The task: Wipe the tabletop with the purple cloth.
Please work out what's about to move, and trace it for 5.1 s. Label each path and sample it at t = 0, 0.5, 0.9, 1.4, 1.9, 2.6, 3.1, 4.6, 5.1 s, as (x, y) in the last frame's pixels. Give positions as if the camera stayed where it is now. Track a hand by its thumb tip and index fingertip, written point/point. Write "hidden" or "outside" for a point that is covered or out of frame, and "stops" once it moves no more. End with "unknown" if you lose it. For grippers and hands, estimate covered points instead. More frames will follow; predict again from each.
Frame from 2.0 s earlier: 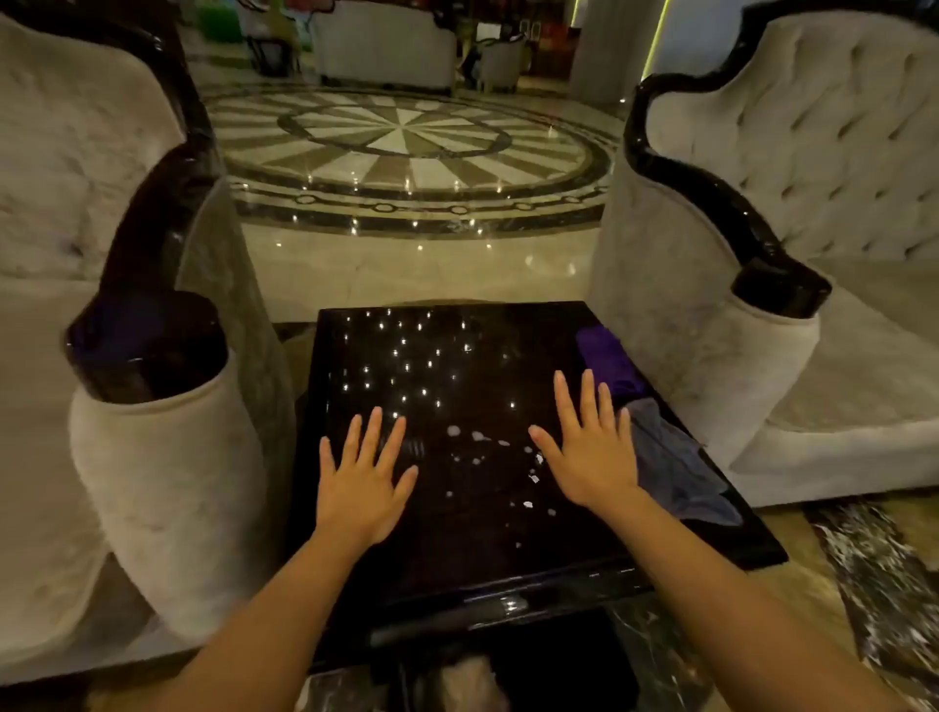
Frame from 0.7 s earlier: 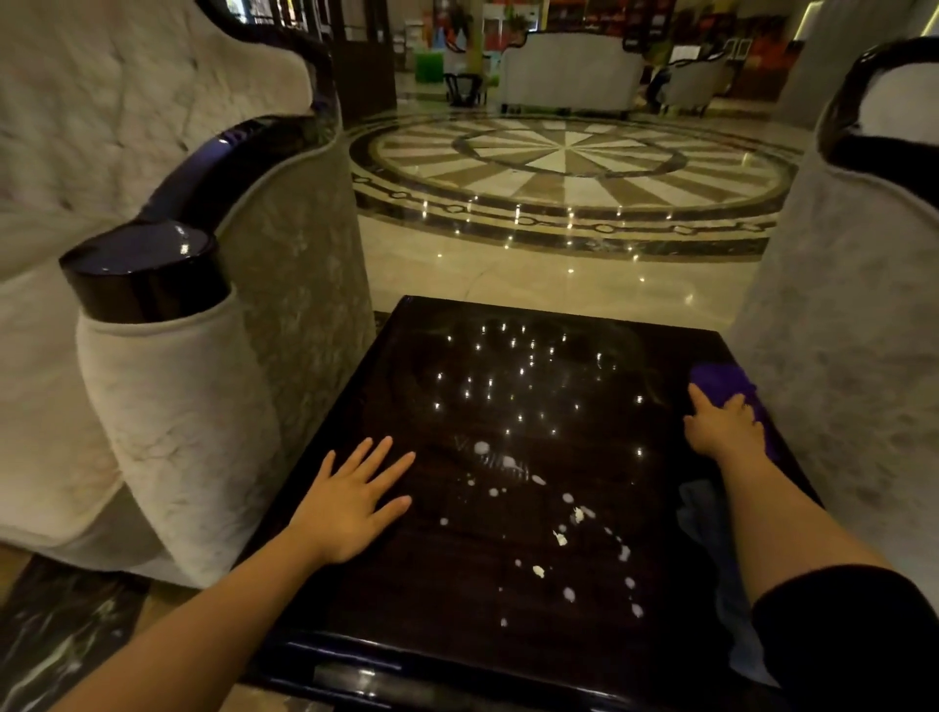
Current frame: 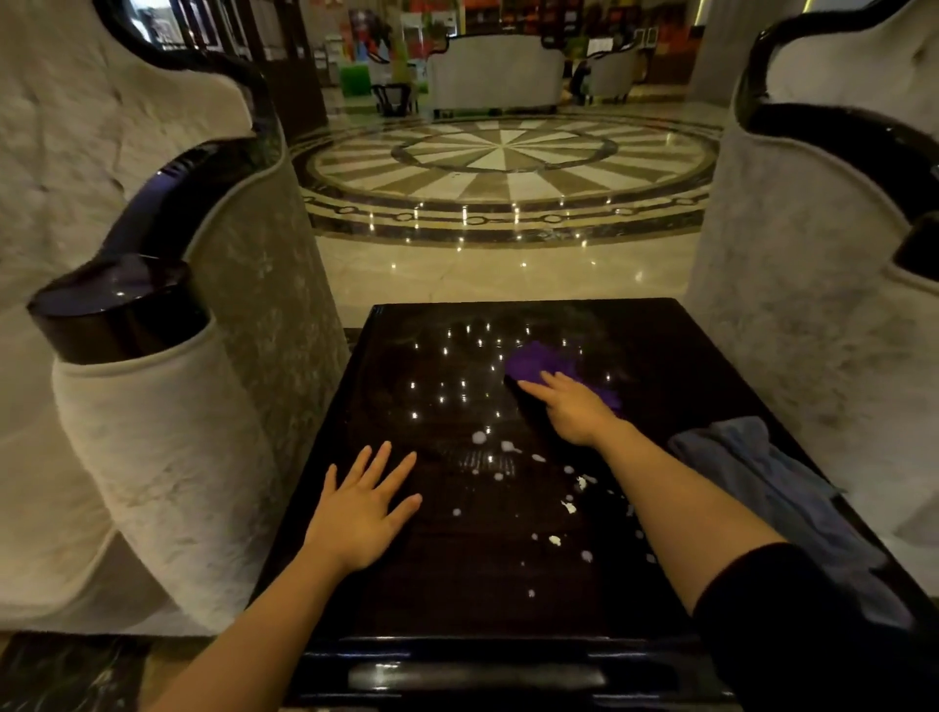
purple cloth: (552, 370) (517, 374) (481, 411) (463, 503) (464, 693) (584, 439) (562, 466) (539, 674) (553, 660)
left hand: (416, 491)/(408, 444) (417, 490)/(409, 444) (416, 491)/(408, 442) (412, 491)/(406, 444) (413, 492)/(407, 445) (416, 490)/(409, 443) (417, 491)/(409, 446) outside/(534, 691) outside/(518, 700)
right hand: (553, 407)/(521, 375) (521, 388)/(525, 367) (489, 423)/(480, 404) (478, 514)/(460, 491) (486, 691)/(460, 654) (600, 441)/(588, 423) (576, 481)/(567, 457) (545, 640)/(522, 607) (562, 637)/(534, 594)

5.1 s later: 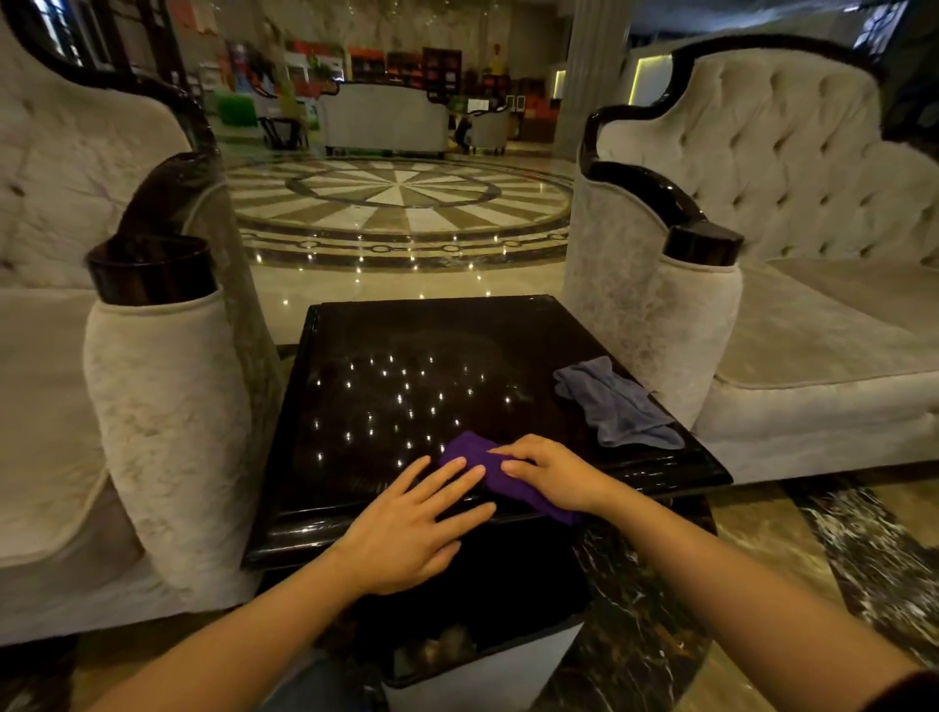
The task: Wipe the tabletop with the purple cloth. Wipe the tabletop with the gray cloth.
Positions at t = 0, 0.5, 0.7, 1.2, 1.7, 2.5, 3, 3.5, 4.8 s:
purple cloth: (496, 470) (521, 340) (541, 308) (548, 318) (558, 315) (561, 328) stops
gray cloth: (616, 404) (616, 404) (616, 404) (616, 404) (616, 404) (613, 396) (564, 397) (495, 470) (499, 379)
left hand: (453, 546)/(477, 507) (444, 393)/(436, 359) (430, 384)/(419, 358) (415, 386)/(404, 364) (416, 384)/(404, 363) (384, 428)/(374, 400) stops
right hand: (500, 459)/(480, 447) (530, 348)/(525, 336) (547, 319)/(548, 308) (550, 331)/(556, 322) (561, 341)/(565, 324) (575, 385)/(588, 369) (525, 400)/(524, 380) (459, 495)/(443, 465) (464, 382)/(468, 359)

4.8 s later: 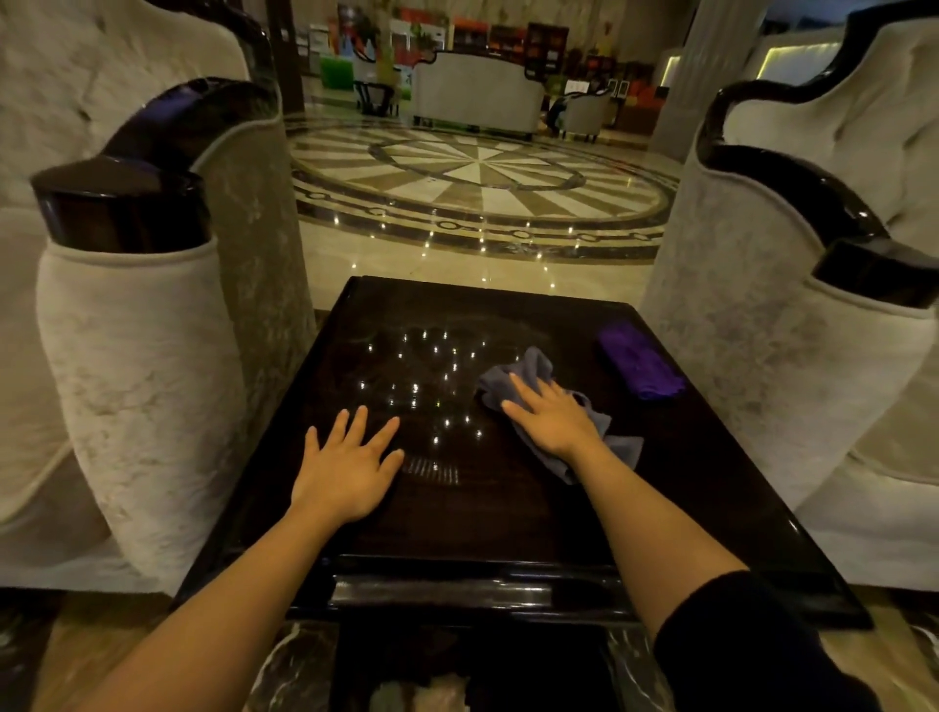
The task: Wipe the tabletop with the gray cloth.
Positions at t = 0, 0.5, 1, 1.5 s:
gray cloth: (552, 414) (471, 486) (455, 570) (696, 437)
right hand: (506, 402)/(516, 373) (432, 516)/(415, 464) (437, 569)/(415, 546) (688, 394)/(675, 366)

